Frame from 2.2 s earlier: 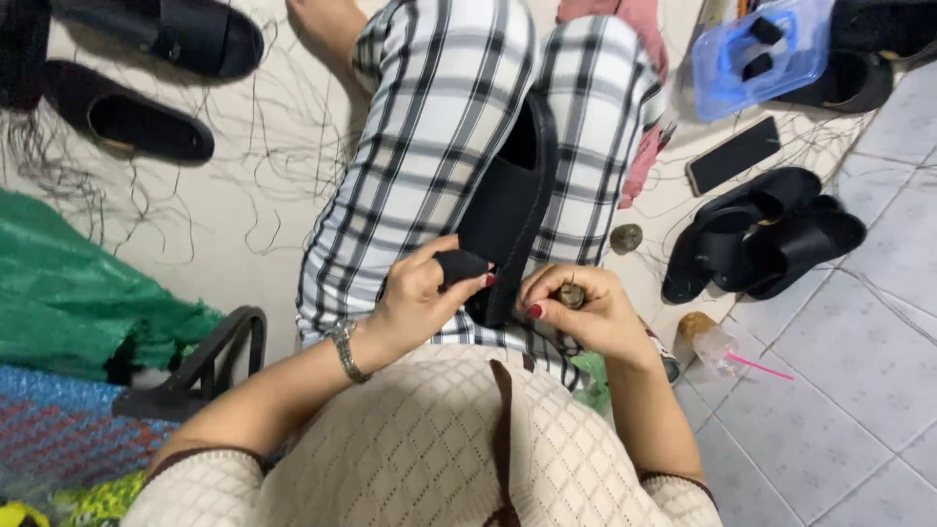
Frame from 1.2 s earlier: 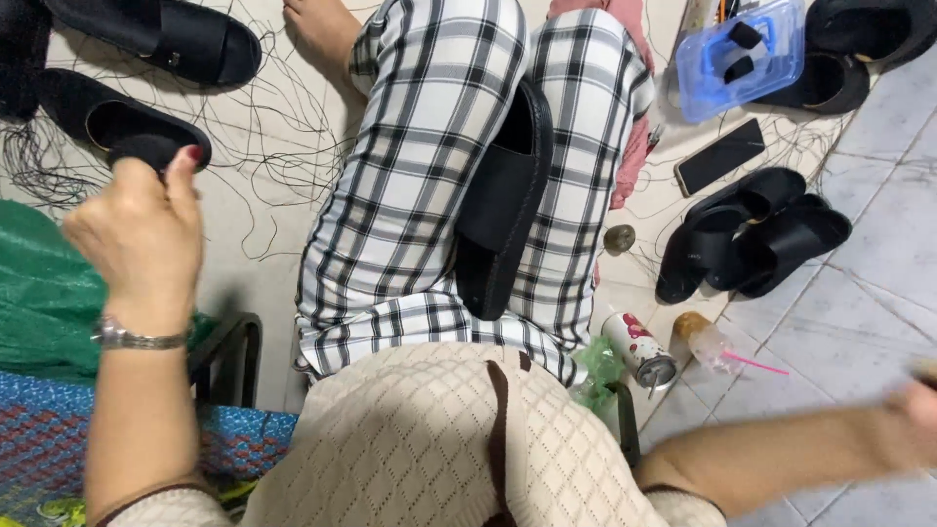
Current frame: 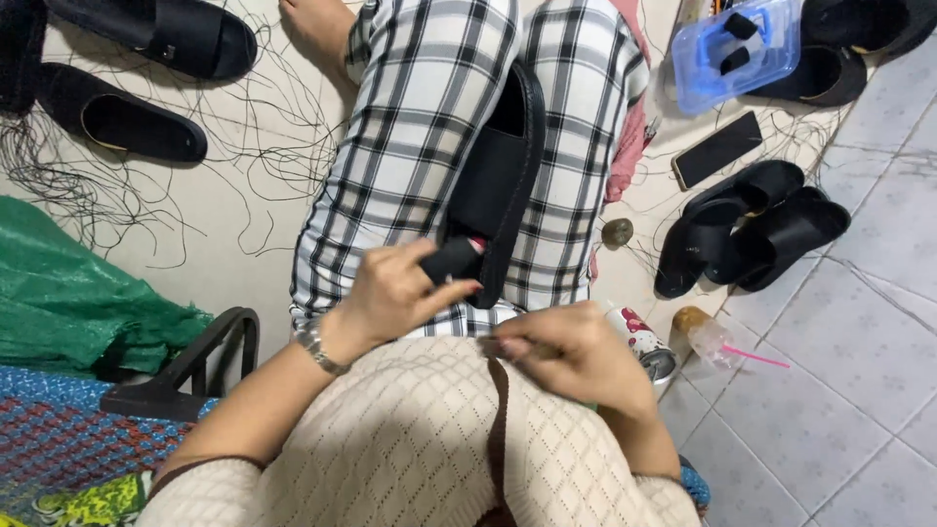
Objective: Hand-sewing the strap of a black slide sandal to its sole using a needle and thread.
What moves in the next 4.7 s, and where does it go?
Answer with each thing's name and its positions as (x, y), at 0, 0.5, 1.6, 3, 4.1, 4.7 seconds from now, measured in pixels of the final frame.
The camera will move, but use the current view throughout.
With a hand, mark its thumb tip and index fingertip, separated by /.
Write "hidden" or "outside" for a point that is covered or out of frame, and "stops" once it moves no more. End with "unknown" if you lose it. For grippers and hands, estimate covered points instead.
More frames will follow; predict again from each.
wooden-handled sewing awl: (539, 348) (551, 261) (521, 258) (518, 240) (561, 267) (558, 260)
thin black sewing thread: (477, 251) (468, 251) hidden (472, 235) (501, 254) (503, 251)
left hand: (475, 275)/(436, 285) (57, 262)/(26, 258) (479, 292)/(484, 182) (452, 255)/(455, 233) (476, 249)/(466, 241) (482, 245)/(458, 244)
right hand: (505, 336)/(492, 331) (560, 281)/(529, 239) (530, 276)/(498, 249) (522, 244)/(529, 248) (515, 277)/(521, 267) (525, 267)/(524, 264)

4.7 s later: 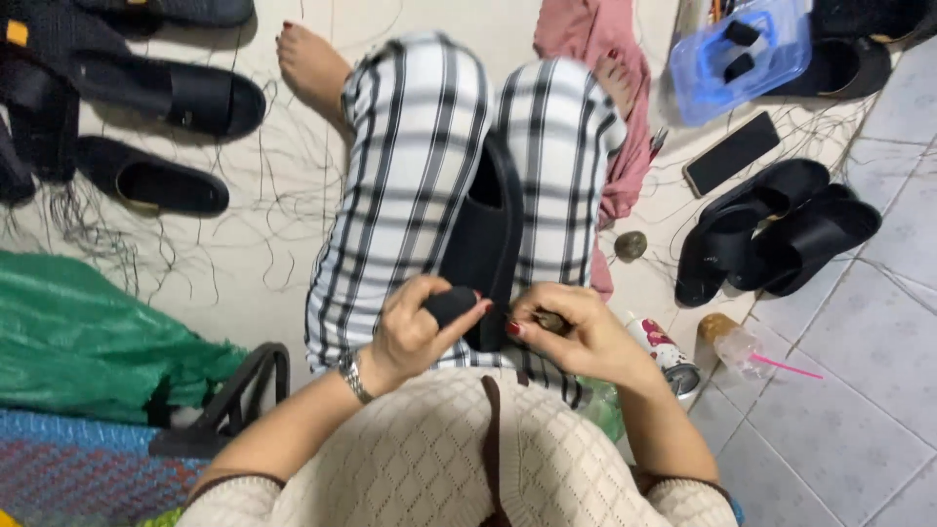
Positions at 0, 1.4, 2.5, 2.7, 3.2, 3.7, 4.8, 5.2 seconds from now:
black slide sandal with stitched sole: (485, 239) (489, 233) (481, 234) (485, 214) (494, 246) stops
wooden-handled sewing awl: (549, 319) hidden (493, 332) (499, 317) (495, 339) hidden (544, 403) (517, 382)
left hand: (479, 303)/(456, 304) (445, 307)/(436, 302) (467, 295)/(452, 307) (472, 280)/(447, 293) (457, 317)/(420, 330) (107, 191)/(121, 188) (495, 424)/(465, 440) (490, 412)/(455, 423)
right hand: (517, 329)/(516, 326) (815, 261)/(860, 238) (482, 313)/(498, 253) (485, 299)/(507, 230) (475, 335)/(515, 263) (655, 285)/(674, 266) (520, 407)/(506, 398) (507, 382)/(497, 373)

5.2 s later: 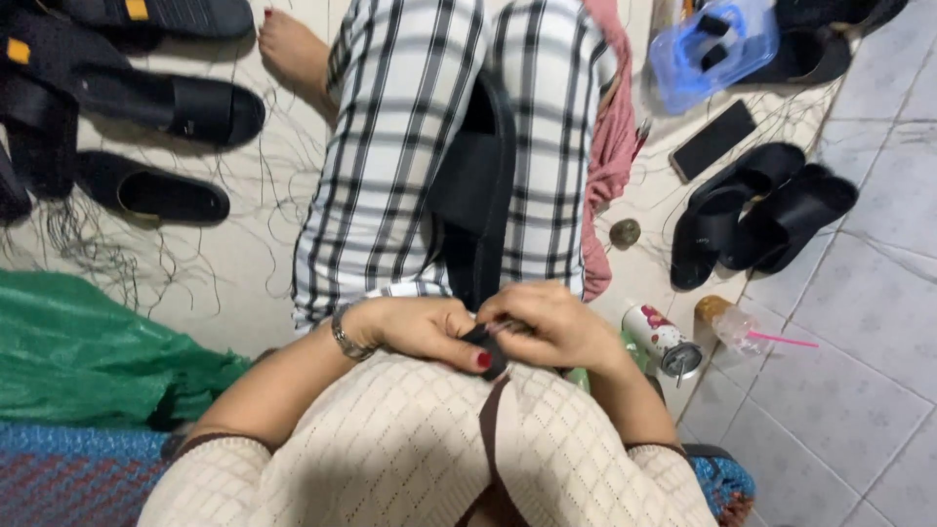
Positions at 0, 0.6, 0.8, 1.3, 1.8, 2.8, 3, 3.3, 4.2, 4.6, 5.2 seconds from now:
wooden-handled sewing awl: (507, 325) (538, 243) (535, 242) (527, 241) (519, 282) (514, 271) (501, 275) (551, 270) (548, 239) (537, 238) (512, 238)
left hand: (482, 364)/(448, 376) (445, 211)/(440, 203) (446, 212)/(438, 202) (453, 205)/(444, 210) (444, 297)/(404, 297) (456, 210)/(441, 210) (450, 214)/(432, 219) (440, 220)/(420, 222) (467, 195)/(462, 208) (465, 194)/(454, 218) (466, 203)/(449, 222)
right hand: (497, 325)/(487, 317) (533, 250)/(500, 227) (531, 249)/(496, 228) (530, 245)/(493, 220) (509, 284)/(500, 280) (497, 262)/(517, 203) (495, 260)/(510, 196) (515, 273)/(541, 193) (554, 250)/(512, 216) (546, 247)/(507, 221) (523, 249)/(506, 243)

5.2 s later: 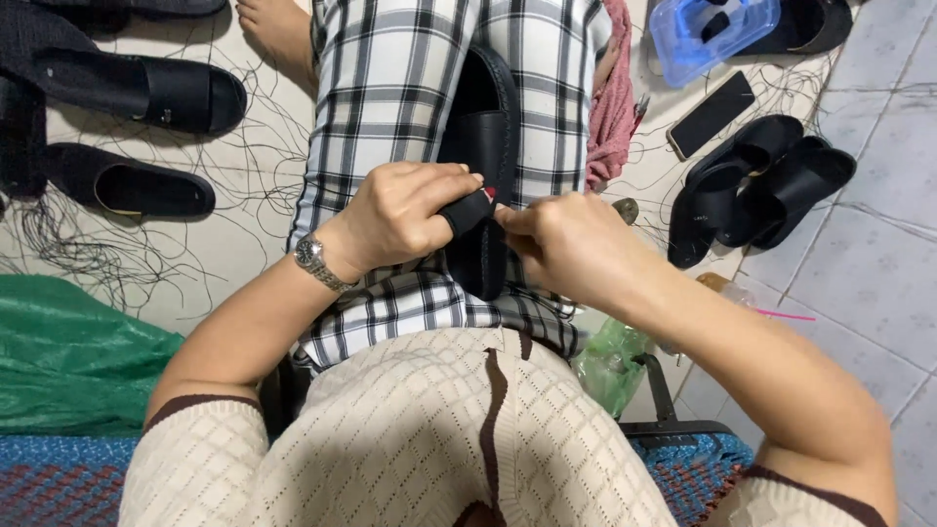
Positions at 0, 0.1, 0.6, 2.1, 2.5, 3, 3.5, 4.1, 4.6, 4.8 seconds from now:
wooden-handled sewing awl: (515, 227) (517, 227) hidden (584, 276) (550, 284) (804, 277) (691, 265) (542, 249) (531, 248) (513, 245)
thin black sewing thread: hidden hidden hidden (462, 224) (455, 225) (664, 229) (567, 238) (462, 248) hidden hidden
left hand: (469, 190)/(450, 210) (470, 190)/(452, 205) (434, 254)/(409, 259) (426, 237)/(426, 213) (423, 242)/(416, 219) (264, 211)/(259, 192) (426, 266)/(395, 265) (422, 269)/(376, 288) (477, 301)/(438, 292) (498, 297)/(460, 279)
right hand: (527, 238)/(508, 232) (520, 233)/(506, 226) (532, 233)/(512, 206) (551, 290)/(550, 284) (556, 283)/(533, 226) (837, 258)/(850, 250) (653, 224)/(660, 193) (509, 238)/(515, 247) (507, 234)/(526, 191) (499, 234)/(530, 157)

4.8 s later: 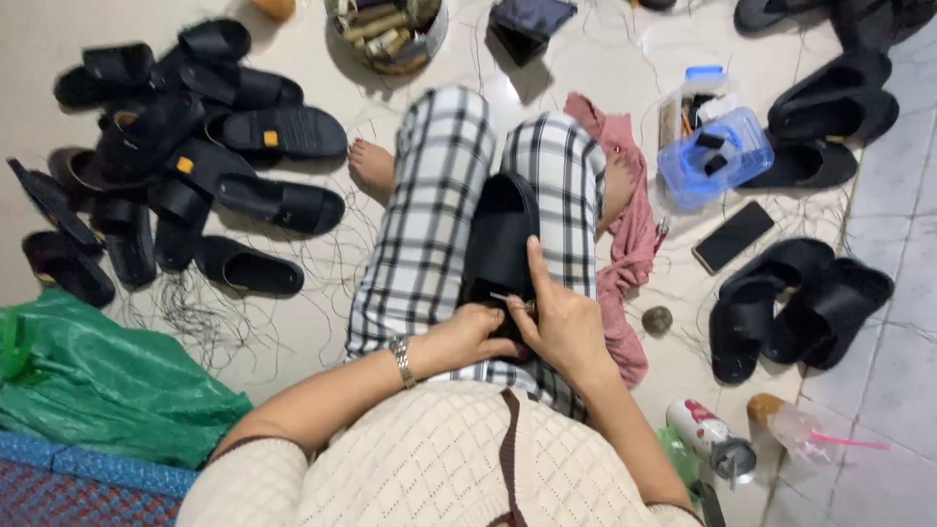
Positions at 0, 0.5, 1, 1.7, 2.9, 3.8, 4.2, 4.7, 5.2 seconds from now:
black slide sandal with stitched sole: (501, 255) (498, 242) (505, 263) (501, 246) (506, 238) (510, 236) (507, 230) (535, 228) (505, 238)
wooden-handled sewing awl: (523, 306) (514, 290) (529, 297) (533, 294) (563, 269) (545, 274) (548, 274) (592, 262) (580, 267)
left hand: (518, 357)/(486, 343) (511, 344)/(477, 337) (514, 349)/(484, 340) (500, 344)/(468, 338) (520, 303)/(494, 209) (508, 306)/(498, 217) (511, 296)/(496, 212) (504, 339)/(478, 329) (509, 310)/(469, 228)
right hand: (512, 299)/(529, 237) (502, 284)/(522, 218) (502, 291)/(522, 229) (512, 286)/(526, 234) (568, 286)/(536, 250) (543, 281)/(517, 265) (531, 270)/(522, 255) (584, 264)/(577, 259) (550, 280)/(538, 264)

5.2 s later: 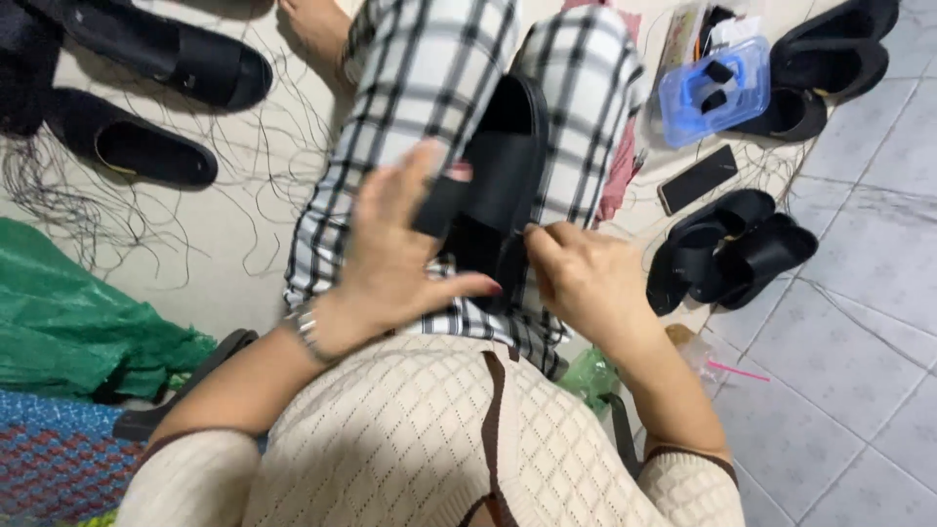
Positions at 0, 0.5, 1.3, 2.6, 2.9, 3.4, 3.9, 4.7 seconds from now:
wooden-handled sewing awl: (575, 239) (567, 249) (560, 234) (526, 224) (520, 225) (556, 243) (591, 260) (555, 265)
thin black sewing thread: hidden hidden hidden (458, 232) (493, 229) (478, 222) (464, 215) (466, 230)
left hand: (492, 276)/(464, 172) (501, 275)/(503, 163) (498, 268)/(505, 156) (431, 243)/(428, 225) (455, 256)/(473, 238) (463, 246)/(466, 228) (443, 233)/(441, 199) (448, 247)/(436, 200)
right hand: (545, 252)/(538, 232) (567, 254)/(540, 228) (564, 248)/(529, 219) (539, 224)/(544, 229) (539, 229)/(536, 228) (567, 252)/(540, 228) (554, 277)/(554, 276) (575, 247)/(560, 232)

